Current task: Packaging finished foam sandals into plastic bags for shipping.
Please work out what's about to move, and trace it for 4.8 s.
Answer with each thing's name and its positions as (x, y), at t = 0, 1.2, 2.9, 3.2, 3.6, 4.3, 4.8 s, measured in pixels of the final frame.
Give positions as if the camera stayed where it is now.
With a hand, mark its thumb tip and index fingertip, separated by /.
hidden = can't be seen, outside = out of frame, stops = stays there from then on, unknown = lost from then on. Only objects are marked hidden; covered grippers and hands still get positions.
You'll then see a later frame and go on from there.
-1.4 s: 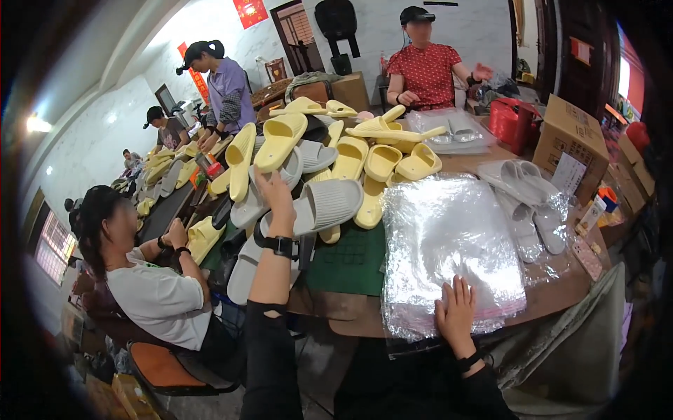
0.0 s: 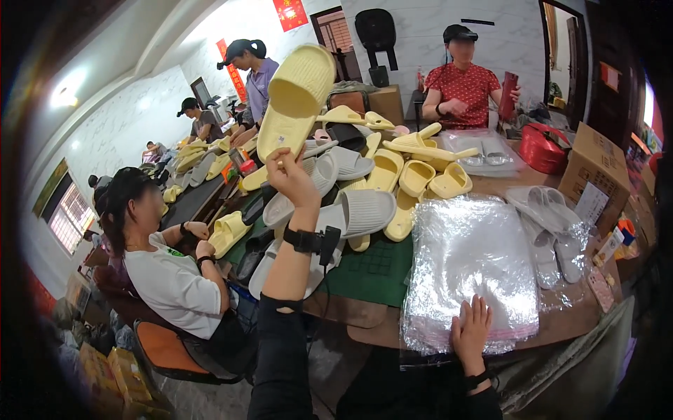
yellow foam sandal: (294, 102) (466, 231) (453, 261) (455, 263) (440, 306) (456, 372) (456, 377)
yellow foam sandal: hidden (449, 282) (497, 269) (496, 271) (472, 266) (466, 321) (463, 327)
left hand: (286, 153)/(286, 149) (428, 269)/(432, 260) (456, 341)/(466, 324) (458, 343)/(467, 324) (439, 346)/(454, 337) (428, 344)/(440, 328) (446, 335)/(462, 307)

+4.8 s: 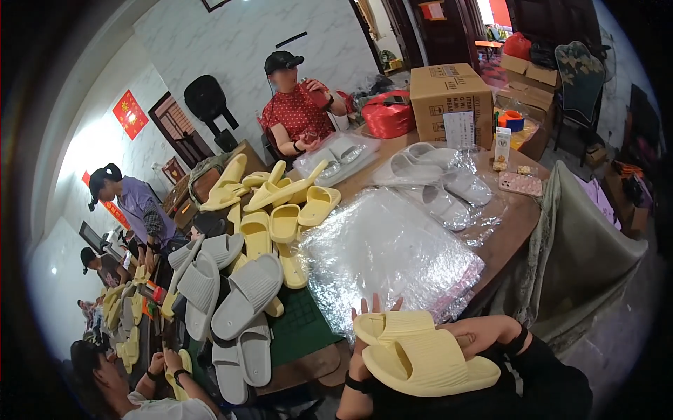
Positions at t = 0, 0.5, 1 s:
left hand: (404, 330)/(397, 301) (400, 331)/(393, 304) (388, 325)/(381, 301)

